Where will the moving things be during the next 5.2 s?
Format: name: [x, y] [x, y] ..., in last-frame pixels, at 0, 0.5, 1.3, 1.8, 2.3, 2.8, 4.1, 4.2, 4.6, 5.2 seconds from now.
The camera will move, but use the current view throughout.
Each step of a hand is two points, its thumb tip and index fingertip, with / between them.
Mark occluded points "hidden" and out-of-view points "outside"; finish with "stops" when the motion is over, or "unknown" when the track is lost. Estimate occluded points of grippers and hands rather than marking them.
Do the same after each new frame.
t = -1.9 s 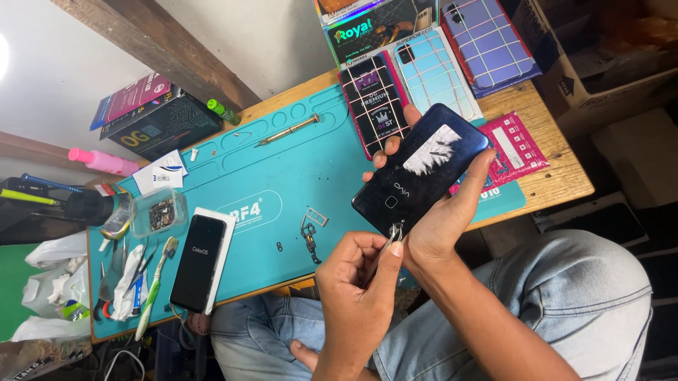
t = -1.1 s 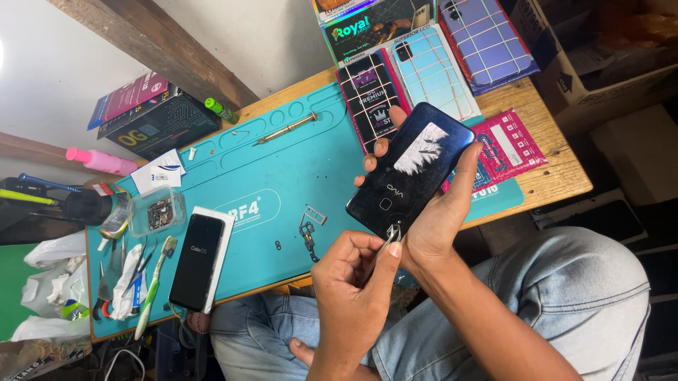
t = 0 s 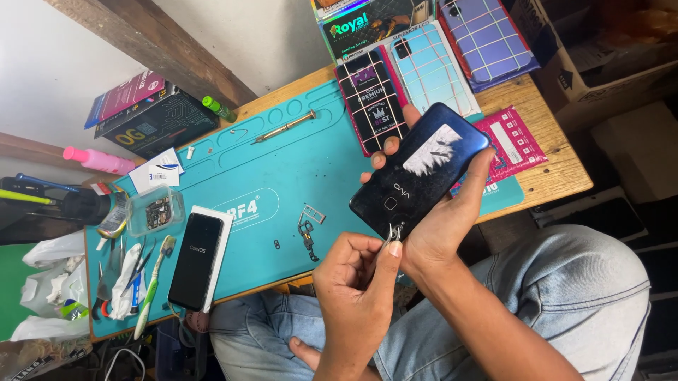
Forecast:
dark blue Vivo phone: [420, 171] [423, 172] [425, 173] [445, 175] [426, 176] [387, 184] [373, 192] [373, 193] [374, 190] [369, 194]
curved metal tweezers: [382, 252] [386, 255] [385, 255] [389, 258] [363, 272] [376, 257] [373, 257] [374, 256] [388, 259] [386, 262]
left hand: [396, 245]/[388, 256] [399, 246]/[391, 260] [398, 248]/[389, 260] [400, 250]/[394, 260] [389, 260]/[376, 260] [373, 251]/[377, 239] [368, 253]/[374, 247] [368, 252]/[374, 244] [384, 262]/[378, 260] [367, 256]/[366, 278]
right hand: [494, 151]/[406, 109] [501, 150]/[409, 109] [503, 155]/[409, 108] [528, 180]/[446, 109] [507, 156]/[410, 112] [425, 140]/[350, 135] [406, 136]/[335, 151] [403, 138]/[336, 150] [397, 142]/[342, 150] [393, 143]/[332, 155]

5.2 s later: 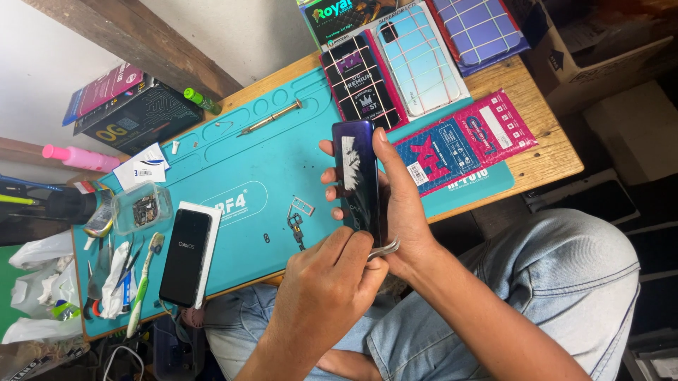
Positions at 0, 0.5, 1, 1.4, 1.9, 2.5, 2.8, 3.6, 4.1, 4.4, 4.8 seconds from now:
dark blue Vivo phone: [357, 184] [381, 171] [416, 157] [428, 168] [458, 182] [463, 166] [453, 168] [455, 175] [471, 187] [473, 187] [462, 179]
curved metal tweezers: [376, 253] [330, 267] [334, 294] [348, 280] [367, 268] [321, 278] [311, 283] [372, 264] [380, 262] stops
left hand: [357, 247]/[356, 269] [344, 265]/[356, 273] [360, 290]/[357, 296] [361, 265]/[387, 256] [379, 258]/[386, 231] [345, 272]/[347, 278] [331, 273]/[331, 299] [385, 257]/[383, 249] [392, 258]/[397, 235] [394, 259]/[396, 236] [392, 256]/[397, 244]
right hand: [380, 130]/[318, 145] [432, 118]/[341, 120] [498, 136]/[396, 96] [513, 165]/[412, 119] [541, 214]/[447, 128] [549, 183]/[448, 115] [536, 186]/[441, 116] [547, 193]/[446, 122] [561, 224]/[456, 130] [563, 224]/[460, 135] [557, 191]/[445, 129]

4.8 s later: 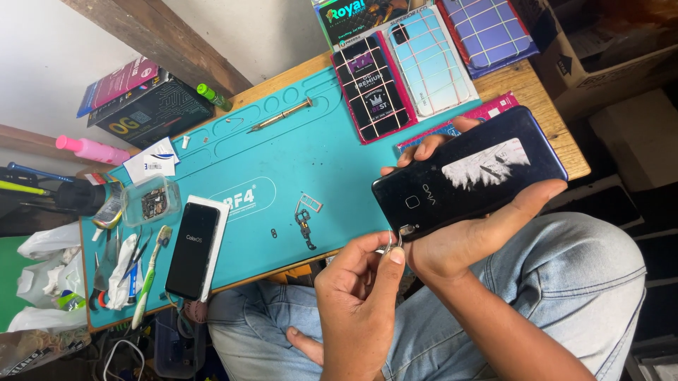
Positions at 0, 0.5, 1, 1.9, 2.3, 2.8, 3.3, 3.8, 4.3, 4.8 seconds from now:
dark blue Vivo phone: [468, 176] [427, 173] [434, 167] [417, 174] [427, 169] [427, 182] [414, 188] [417, 162] [414, 164] [413, 169]
curved metal tweezers: [383, 258] [381, 261] [381, 262] [379, 263] [363, 278] [359, 260] [354, 250] [322, 284] [333, 287] [376, 264]
left hand: [397, 252]/[401, 242] [396, 256]/[397, 252] [393, 259]/[396, 249] [394, 257]/[395, 260] [388, 270]/[384, 271] [378, 244]/[381, 256] [374, 239]/[376, 260] [370, 281]/[345, 292] [348, 273]/[364, 264] [392, 259]/[383, 263]
right hand: [562, 188]/[453, 128] [508, 141]/[405, 129] [532, 150]/[404, 124] [494, 140]/[388, 133] [509, 144]/[393, 125] [509, 200]/[388, 143] [481, 222]/[385, 151] [494, 126]/[387, 119] [490, 129]/[383, 122] [490, 133]/[379, 131]

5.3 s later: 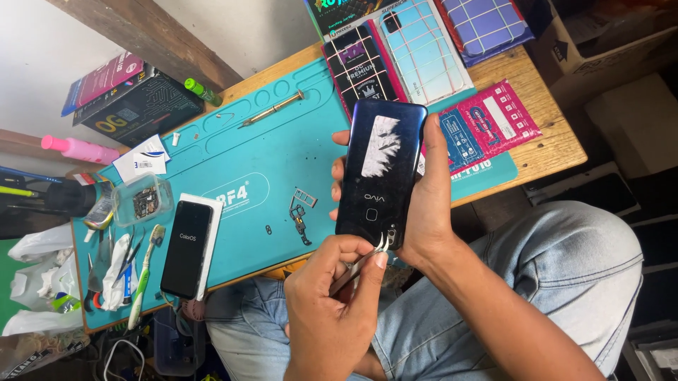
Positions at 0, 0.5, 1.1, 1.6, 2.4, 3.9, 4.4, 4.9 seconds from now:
dark blue Vivo phone: [381, 175] [367, 181] [363, 184] [363, 185] [363, 186] [391, 163] [378, 162] [363, 158]
curved metal tweezers: [360, 265] [358, 266] [356, 268] [355, 269] [354, 267] [337, 248] [279, 212] [237, 186]
left hand: [378, 256]/[373, 260] [379, 256]/[372, 264] [377, 259]/[370, 267] [377, 259]/[368, 272] [375, 255]/[366, 271] [372, 233]/[356, 250] [246, 229]/[269, 241] [233, 187]/[230, 178]
right hand: [434, 115]/[333, 139] [412, 118]/[317, 158] [409, 118]/[314, 163] [407, 119]/[314, 164] [408, 123]/[314, 164] [456, 122]/[355, 123] [427, 127]/[352, 123] [367, 147]/[375, 135]

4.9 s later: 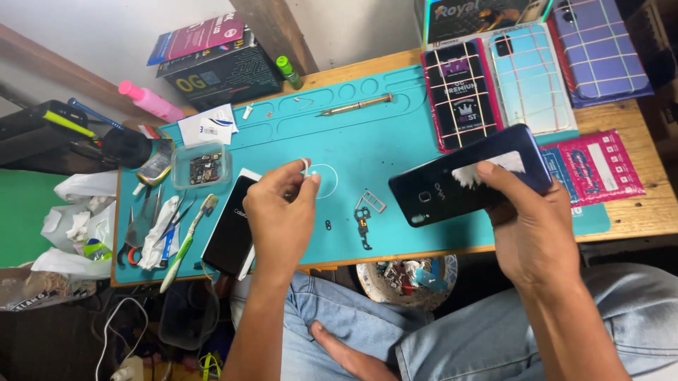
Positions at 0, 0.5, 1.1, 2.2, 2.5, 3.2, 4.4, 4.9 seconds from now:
dark blue Vivo phone: [469, 177] [443, 171] [432, 205] stops
yellow and silver glue tube: [156, 164] [156, 164] [156, 164] [156, 164] [156, 164] [149, 185] [385, 233] [397, 218]
small black camera lens cover: [328, 224] [328, 224] hidden [344, 233] [363, 216] hidden hidden hidden
left hand: [314, 175]/[309, 165] [307, 188]/[312, 190] [319, 229]/[316, 230] [232, 271]/[247, 283] [159, 241]/[172, 245] [126, 235]/[127, 237] [341, 267]/[339, 280] [314, 224]/[308, 216]
right hand: [479, 167]/[491, 157] [483, 174]/[481, 156] [435, 239]/[459, 194] [307, 254]/[305, 245] [330, 230]/[329, 217] [261, 258]/[257, 260] [380, 223]/[379, 222] [382, 212]/[379, 213]

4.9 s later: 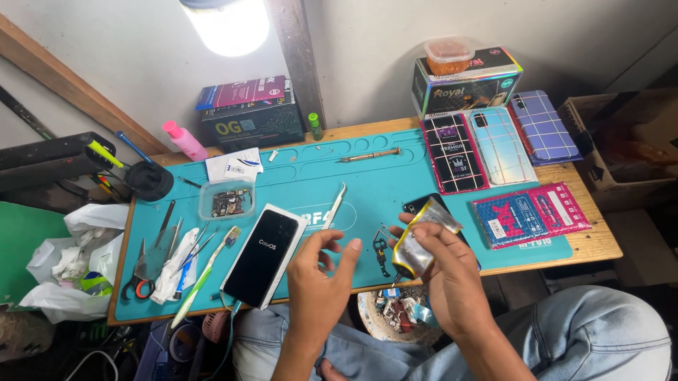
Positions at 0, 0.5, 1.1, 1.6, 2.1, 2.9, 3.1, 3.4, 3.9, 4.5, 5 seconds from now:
yellow and silver glue tube: [423, 240] [355, 260] [350, 271] [355, 273] [322, 283] [346, 281] [351, 280] [353, 274] [369, 253] [397, 251] [456, 260]
small black camera lens cover: hidden hidden hidden hidden [395, 263] [384, 276] [382, 273] [382, 273] [397, 259] [452, 241] [471, 247]
left hand: [357, 244]/[347, 239] [364, 277]/[358, 245] [334, 264]/[331, 248] [348, 285]/[338, 277] [318, 290]/[322, 267] [350, 291]/[343, 268] [357, 292]/[346, 271] [360, 284]/[349, 264] [376, 258]/[364, 241] [414, 257]/[400, 241] [472, 267]/[452, 249]
right hand: [418, 232]/[413, 233] [402, 289]/[403, 295] [402, 288]/[404, 295] [410, 269]/[415, 276] [399, 268]/[389, 255] [389, 281]/[380, 270] [385, 280]/[381, 272] [386, 283]/[380, 268] [402, 270]/[393, 251] [458, 247]/[442, 232] [479, 255]/[465, 238]

